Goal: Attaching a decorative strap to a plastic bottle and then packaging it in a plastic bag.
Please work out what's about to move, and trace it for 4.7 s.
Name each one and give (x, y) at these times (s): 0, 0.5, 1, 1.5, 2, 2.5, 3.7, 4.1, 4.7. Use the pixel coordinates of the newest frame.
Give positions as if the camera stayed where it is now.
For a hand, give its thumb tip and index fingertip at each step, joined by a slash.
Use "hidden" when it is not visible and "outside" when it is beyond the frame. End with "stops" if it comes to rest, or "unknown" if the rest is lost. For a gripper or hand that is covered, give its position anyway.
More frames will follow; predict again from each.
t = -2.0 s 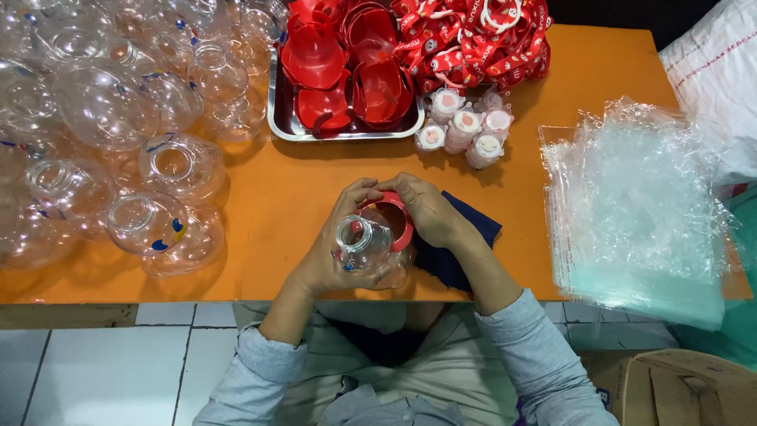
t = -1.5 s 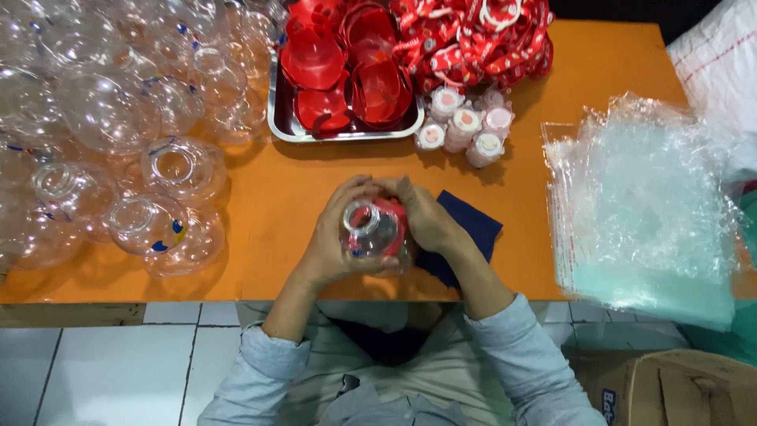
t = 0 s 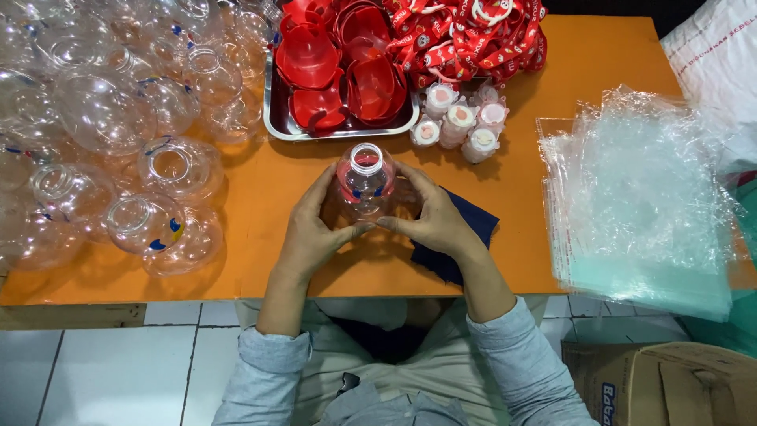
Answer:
clear plastic bottle with printed face: (365, 183) (365, 183) (363, 181) (365, 183) (369, 183) (377, 172) stops
red plastic bottle shell: (364, 178) (364, 177) (361, 175) (363, 178) (367, 175) hidden (377, 168) stops
red printed strap with white ring: hidden hidden hidden hidden hidden hidden (503, 19) (529, 60) (599, 103)
left hand: (380, 230)/(342, 162) (372, 234)/(332, 165) (371, 230)/(336, 166) (372, 229)/(337, 169) (373, 232)/(333, 171) (421, 177)/(424, 156) (499, 59)/(486, 45) (500, 52)/(528, 73) (621, 113)/(646, 55)
right hand: (370, 225)/(384, 160) (367, 228)/(384, 158) (370, 223)/(387, 159) (369, 220)/(387, 159) (367, 224)/(388, 154) (433, 144)/(438, 135) (487, 36)/(507, 32) (511, 92)/(531, 89) (517, 194)/(524, 175)

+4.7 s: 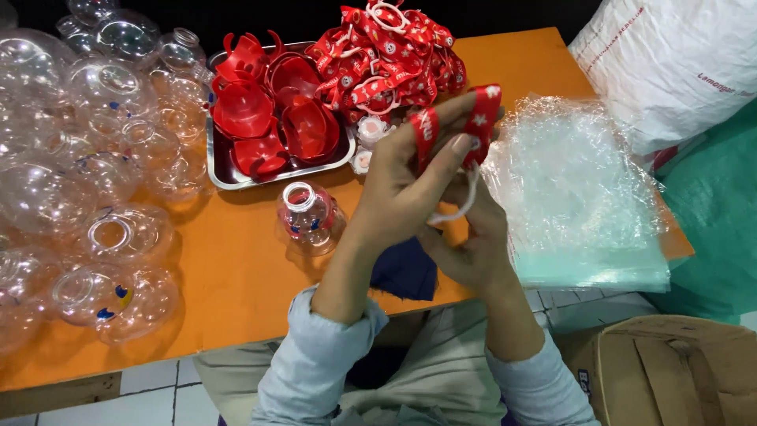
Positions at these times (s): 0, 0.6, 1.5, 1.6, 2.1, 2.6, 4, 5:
red printed strap with white ring: (457, 133) (410, 247) (383, 268) (384, 268) (362, 271) (332, 236) (361, 283) (333, 263)
left hand: (465, 142)/(478, 91) (392, 275)/(383, 284) (358, 269)/(366, 293) (359, 289)/(363, 301) (268, 280)/(282, 280) (195, 251)/(221, 241) (344, 287)/(357, 289) (196, 303)/(217, 279)
right hand: (417, 217)/(419, 199) (419, 256)/(426, 245) (398, 257)/(398, 269) (401, 252)/(406, 264) (436, 252)/(440, 269) (459, 198)/(445, 198) (392, 305)/(360, 230) (474, 201)/(461, 203)

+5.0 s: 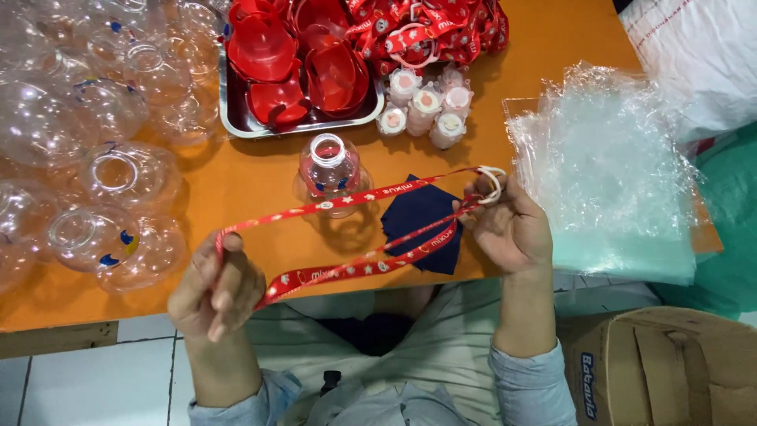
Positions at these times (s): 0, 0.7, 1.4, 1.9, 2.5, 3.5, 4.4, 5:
red printed strap with white ring: (361, 231) (372, 238) (373, 233) (381, 222) (375, 260) (302, 201) (335, 227) (319, 191)
left hand: (214, 261)/(238, 238) (270, 271)/(278, 276) (430, 272)/(433, 267) (427, 292)/(421, 287) (378, 193)/(374, 214) (111, 176)/(123, 173) (162, 190)/(191, 200) (109, 108)/(155, 120)
right hand: (511, 177)/(499, 178) (498, 179)/(476, 170) (465, 198)/(447, 175) (471, 189)/(452, 170) (397, 256)/(384, 233) (484, 188)/(470, 205) (490, 228)/(496, 252) (474, 217)/(465, 219)

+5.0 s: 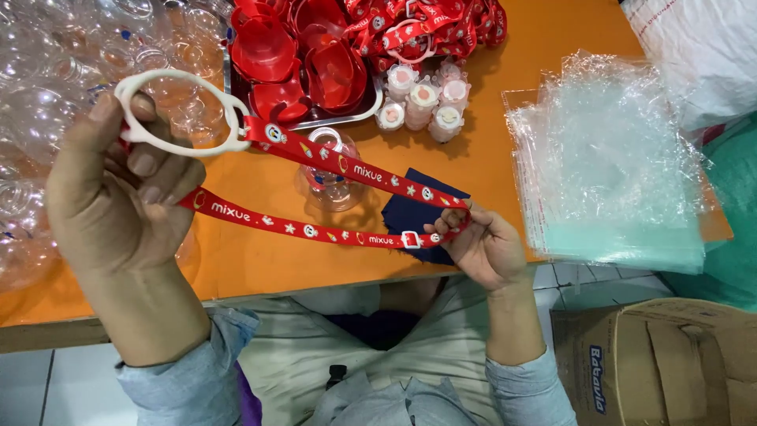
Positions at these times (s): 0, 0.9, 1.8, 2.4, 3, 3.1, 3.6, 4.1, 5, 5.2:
red printed strap with white ring: (313, 183) (343, 202) (382, 228) (392, 237) (413, 211) (408, 211) (374, 209) (389, 220) (357, 220) (359, 231)
left hand: (111, 105)/(153, 115) (307, 195)/(300, 161) (350, 207)/(368, 219) (343, 217)/(369, 229) (278, 240)/(275, 244) (256, 246)/(259, 237) (196, 249)/(194, 222) (247, 237)/(239, 204) (166, 270)/(190, 215) (198, 278)/(206, 234)
right hand: (471, 209)/(462, 212) (427, 219)/(448, 189) (431, 190)/(412, 204) (456, 198)/(436, 216) (588, 143)/(567, 126) (591, 146)/(573, 125) (558, 160)/(552, 136) (564, 160)/(553, 173) (502, 184)/(496, 174) (496, 179)/(479, 167)

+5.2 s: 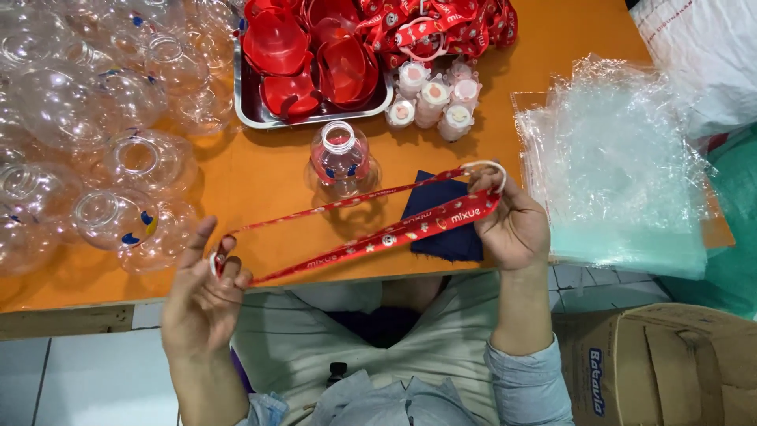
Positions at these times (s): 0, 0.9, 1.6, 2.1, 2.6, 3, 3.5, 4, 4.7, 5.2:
red printed strap with white ring: (367, 225) (425, 240) (394, 221) (384, 201) (375, 165) (388, 197) (383, 207) (367, 209) stops
left hand: (205, 267)/(214, 223) (385, 238)/(406, 204) (328, 197)/(340, 211) (305, 161)/(323, 171) (293, 129)/(312, 133) (340, 158)/(357, 171) (339, 157)/(345, 163) (322, 156)/(318, 155) (324, 175)/(319, 173) (318, 169)/(328, 122)
right hand: (505, 178)/(488, 166) (435, 212)/(399, 219) (452, 204)/(450, 235) (447, 181)/(446, 198) (456, 125)/(447, 134) (429, 138)/(411, 127) (373, 148)/(369, 163) (354, 143)/(360, 152) (365, 150)/(372, 156) (367, 154)/(373, 155)

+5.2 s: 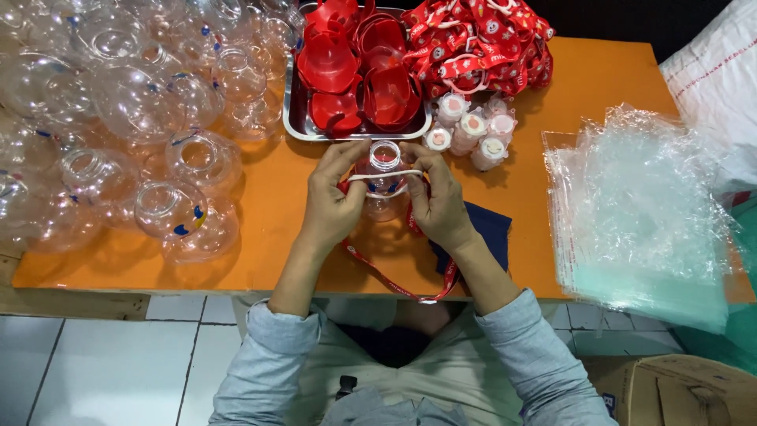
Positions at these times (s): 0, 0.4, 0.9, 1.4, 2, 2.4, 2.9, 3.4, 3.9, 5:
clear plastic bottle with printed face: (383, 181) (390, 178) (385, 177) (386, 188) (390, 199) (390, 207) (396, 202) (393, 199) (390, 199) (389, 193)
red plastic bottle shell: (383, 173) (390, 170) (384, 169) (386, 178) (388, 189) (389, 193) (392, 187) (391, 184) (387, 182) (385, 178)
red printed strap with white ring: (400, 231) (404, 227) (402, 225) (403, 232) (402, 242) (418, 239) (420, 242) (421, 239) (416, 237) (413, 240)
left hand: (356, 184)/(373, 140) (363, 151)/(376, 139) (366, 152)/(371, 140) (365, 162)/(375, 159) (368, 172)/(372, 169) (362, 177)/(360, 187) (364, 192)/(363, 192) (364, 188)/(359, 215) (354, 183)/(361, 207) (358, 200)/(359, 213)
right hand: (408, 173)/(412, 176) (416, 161)/(415, 169) (408, 159)/(398, 143) (406, 156)/(404, 160) (412, 164)/(414, 175) (418, 175)/(420, 187) (422, 186)/(422, 195) (417, 180)/(415, 200) (423, 188)/(427, 158) (410, 200)/(401, 168)

